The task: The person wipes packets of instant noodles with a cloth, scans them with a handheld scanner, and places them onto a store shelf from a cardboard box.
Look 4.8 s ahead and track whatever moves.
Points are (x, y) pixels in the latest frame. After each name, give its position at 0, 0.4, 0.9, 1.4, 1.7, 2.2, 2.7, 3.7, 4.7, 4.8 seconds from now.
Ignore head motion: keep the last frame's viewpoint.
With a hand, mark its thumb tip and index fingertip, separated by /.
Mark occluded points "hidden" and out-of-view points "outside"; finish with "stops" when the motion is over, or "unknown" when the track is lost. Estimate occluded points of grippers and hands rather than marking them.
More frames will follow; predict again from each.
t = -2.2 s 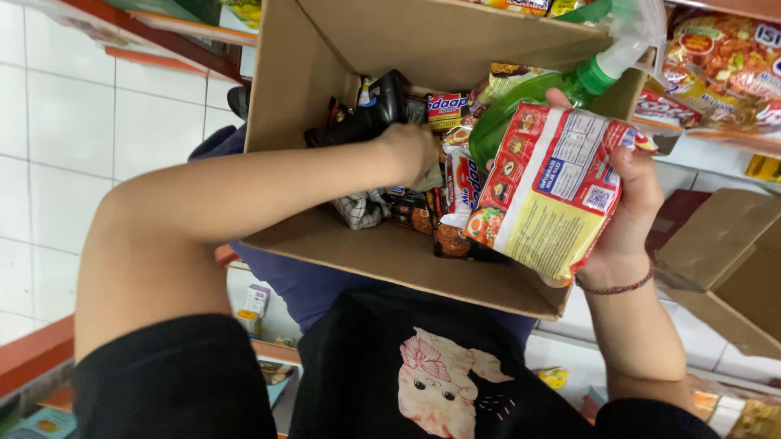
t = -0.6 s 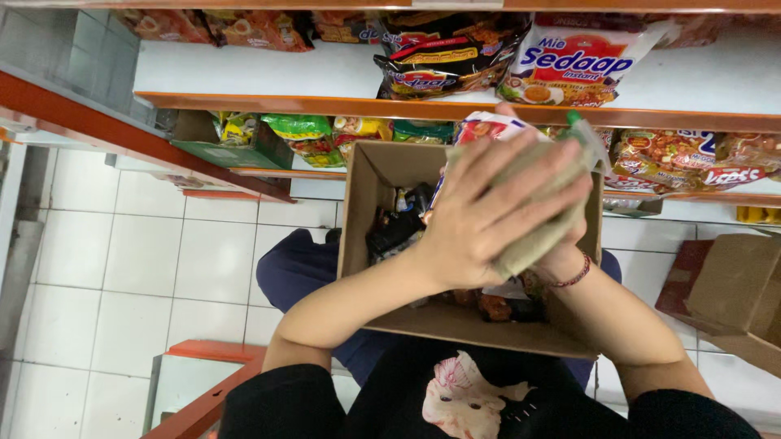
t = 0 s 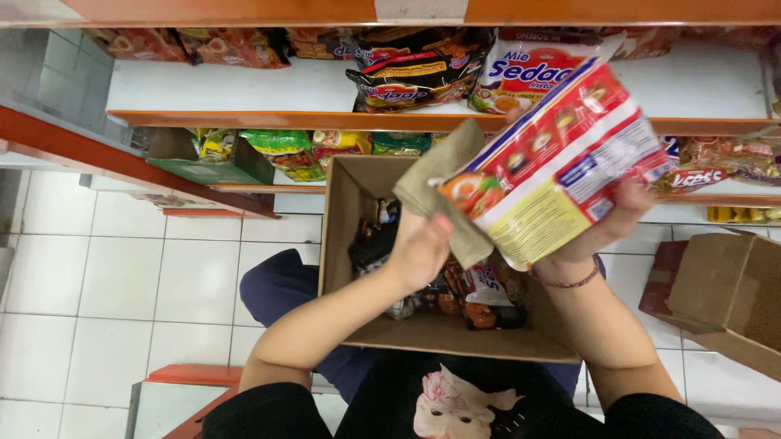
white Mie Sedaap noodle packet: (555, 165) (531, 157) (508, 219) (493, 227) (493, 226) (558, 166) (576, 217) (555, 232) (518, 267) (520, 299)
olive green cloth: (445, 189) (474, 250) (409, 198) (446, 219) (430, 206) (505, 293) (477, 254) (429, 256) stops
white checkered cloth: (409, 302) (409, 302) (409, 302) (409, 302) (409, 302) (409, 302) (409, 302) (425, 282) (486, 229) (515, 245)
left hand: (437, 201)/(447, 145) (516, 271)/(526, 234) (479, 220)/(469, 161) (492, 224)/(507, 184) (488, 215)/(482, 165) (539, 307)/(563, 284) (468, 251)/(457, 245) (410, 269)/(410, 251) (496, 272)/(504, 223) (515, 297)/(527, 249)
right hand: (644, 185)/(575, 112) (588, 194)/(512, 125) (546, 228)/(491, 162) (544, 197)/(496, 167) (538, 208)/(494, 173) (605, 188)/(549, 161) (652, 209)/(582, 175) (605, 223)/(553, 189) (567, 225)/(508, 191) (531, 227)/(491, 197)

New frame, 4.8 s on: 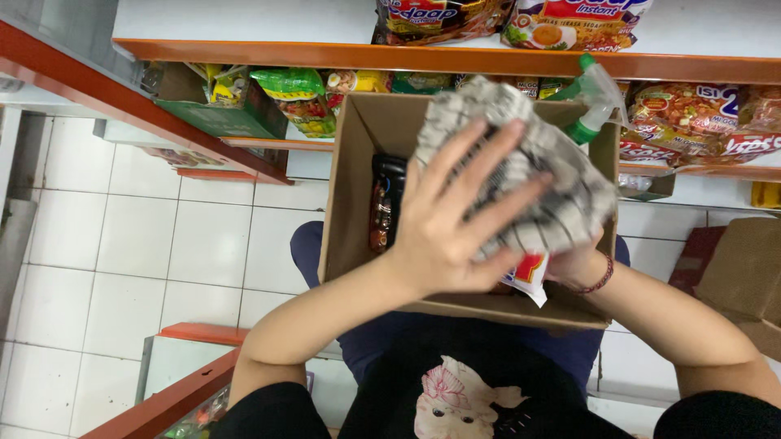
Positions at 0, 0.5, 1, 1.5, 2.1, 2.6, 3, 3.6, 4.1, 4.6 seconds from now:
white Mie Sedaap noodle packet: (525, 262) (585, 172) (551, 157) (547, 286) (499, 135) (621, 167) (525, 205) (659, 156) (775, 35) (715, 49)
white checkered cloth: (519, 171) (411, 208) (525, 248) (517, 185) (554, 195) (430, 200) (426, 208) stops
left hand: (517, 249)/(535, 193) (404, 268)/(415, 212) (528, 286)/(547, 285) (503, 223)/(519, 205) (542, 258)/(567, 221) (432, 240)/(424, 204) (470, 203)/(466, 181) (601, 183)/(596, 109) (704, 69)/outside (686, 82)/(694, 3)
right hand: (541, 181)/(502, 155) (679, 182)/(561, 104) (579, 178)/(496, 152) (611, 206)/(521, 167) (626, 176)/(554, 145) (677, 194)/(627, 138) (506, 260)/(536, 166) (684, 187)/outside (778, 62)/outside (760, 50)/outside

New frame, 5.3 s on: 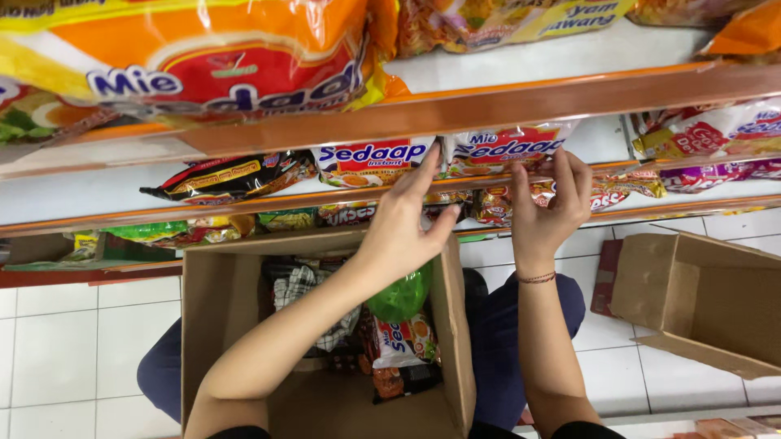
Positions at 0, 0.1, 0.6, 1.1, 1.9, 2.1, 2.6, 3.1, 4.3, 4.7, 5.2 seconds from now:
white Mie Sedaap noodle packet: (403, 340) (403, 340) (403, 340) (402, 319) (334, 314) (340, 322) (414, 261) (413, 260) (360, 289) (364, 227) (351, 275)
olive green cloth: hidden hidden hidden hidden hidden hidden (337, 282) (345, 294) (195, 318) (313, 359) (201, 358)
green spray bottle: (400, 293) (400, 293) (400, 293) (381, 286) (391, 278) (416, 231) stops
left hand: (454, 210)/(435, 145) (449, 213)/(432, 146) (360, 265)/(355, 212) (379, 331)/(357, 322) (313, 348)/(308, 315) (296, 366)/(299, 307) (336, 280)/(340, 278) (331, 294)/(341, 279) (280, 351)/(253, 304) (341, 402)/(350, 368) (227, 399)/(233, 305)
right hand: (519, 165)/(554, 145) (518, 168)/(556, 147) (490, 208)/(515, 192) (354, 294)/(343, 277) (342, 343)/(319, 299) (351, 368)/(334, 323) (399, 298)/(377, 252) (405, 290)/(383, 251) (362, 311)/(321, 241) (415, 252)/(341, 211) (367, 311)/(325, 234)

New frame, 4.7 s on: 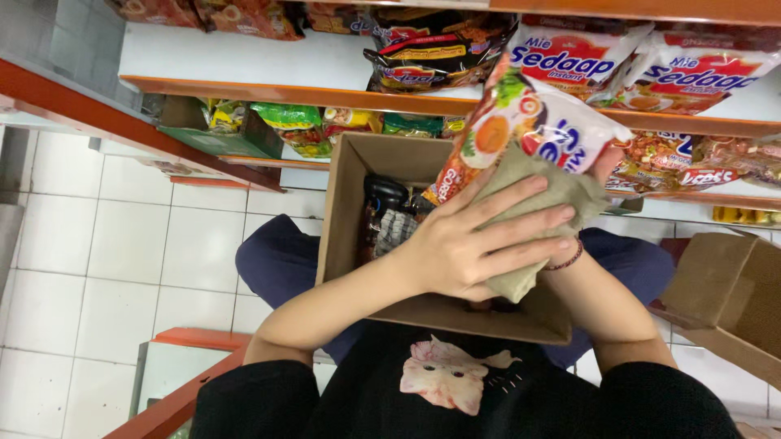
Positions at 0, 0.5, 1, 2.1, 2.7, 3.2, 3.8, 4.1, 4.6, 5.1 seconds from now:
white Mie Sedaap noodle packet: (531, 140) (528, 173) (506, 166) (509, 162) (586, 196) (536, 207) (534, 203) (564, 176) (458, 179) (457, 179)
olive green cloth: (531, 219) (423, 200) (474, 233) (534, 221) (451, 213) (442, 211) stops
white checkered cloth: (397, 232) (397, 232) (397, 232) (397, 232) (397, 232) (417, 288) (449, 301) (493, 278) (522, 277) (511, 268)
left hand: (516, 277)/(555, 238) (435, 242)/(433, 171) (504, 301)/(514, 253) (530, 302)/(567, 247) (470, 204)/(455, 203) (424, 269)/(420, 222) (424, 218)/(440, 179) (506, 250)/(463, 175) (519, 288)/(498, 239) (523, 311)/(508, 247)
right hand: (622, 153)/(530, 113) (604, 181)/(539, 119) (599, 199)/(505, 126) (596, 176)/(541, 139) (675, 215)/(627, 154) (604, 226)/(548, 176) (593, 211)/(527, 164) (565, 189)/(504, 155) (563, 193)/(489, 193) (539, 208)/(474, 181)

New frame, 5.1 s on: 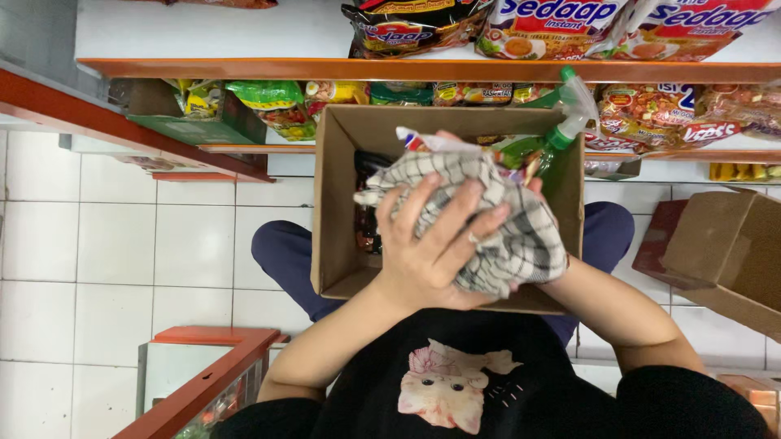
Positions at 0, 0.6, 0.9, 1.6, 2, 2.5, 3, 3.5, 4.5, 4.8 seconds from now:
white Mie Sedaap noodle packet: (433, 144) (504, 185) (498, 166) (519, 151) (532, 282) (645, 190) (659, 234) outside outside outside
white checkered cloth: (476, 219) (400, 234) (447, 257) (501, 268) (553, 247) (583, 303) outside hidden hidden outside
left hand: (510, 277)/(489, 210) (443, 293)/(450, 245) (479, 270)/(476, 248) (525, 273)/(544, 259) (508, 221)/(520, 186) (495, 283)/(500, 238) (559, 240)/(582, 174) (723, 170)/(731, 72) (720, 170)/outside (723, 175)/outside
right hand: (520, 166)/(453, 145) (558, 182)/(497, 142) (507, 197)/(495, 133) (607, 199)/(510, 138) (581, 187)/(546, 145) (748, 192)/(606, 122) outside/(619, 168) outside outside outside

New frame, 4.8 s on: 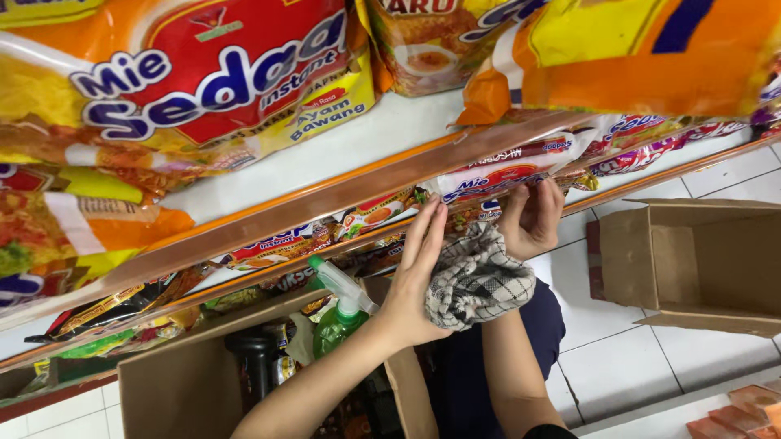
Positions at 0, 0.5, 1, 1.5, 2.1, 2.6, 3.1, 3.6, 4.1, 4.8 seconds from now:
white Mie Sedaap noodle packet: (512, 168) (496, 169) (492, 169) (490, 154) (482, 117) stops
black and orange noodle packet: (365, 415) (365, 415) (365, 415) (365, 415) (365, 415) (365, 415) (364, 422) outside (296, 369) (315, 352)
olive green cloth: (283, 371) (283, 371) (283, 371) (283, 371) (283, 371) (283, 371) (283, 371) (286, 374) (290, 376) (257, 358)
white checkered cloth: (478, 278) (512, 256) (488, 253) (428, 326) outside outside outside stops
left hand: (463, 325)/(443, 204) (465, 320)/(448, 201) (459, 318)/(450, 201) (465, 294)/(450, 227) (402, 384)/(370, 326) (274, 392)/(292, 361) (341, 436)/(375, 398) outside/(273, 413) (273, 334)/(294, 342) (266, 353)/(280, 340)
right hand: (523, 188)/(542, 179) (518, 176)/(533, 163) (513, 179)/(527, 162) (509, 184)/(537, 167) (457, 230)/(476, 214) (259, 384)/(242, 378) (275, 387)/(260, 382) (263, 387)/(241, 370) (329, 354)/(287, 326) (352, 351)/(318, 309)

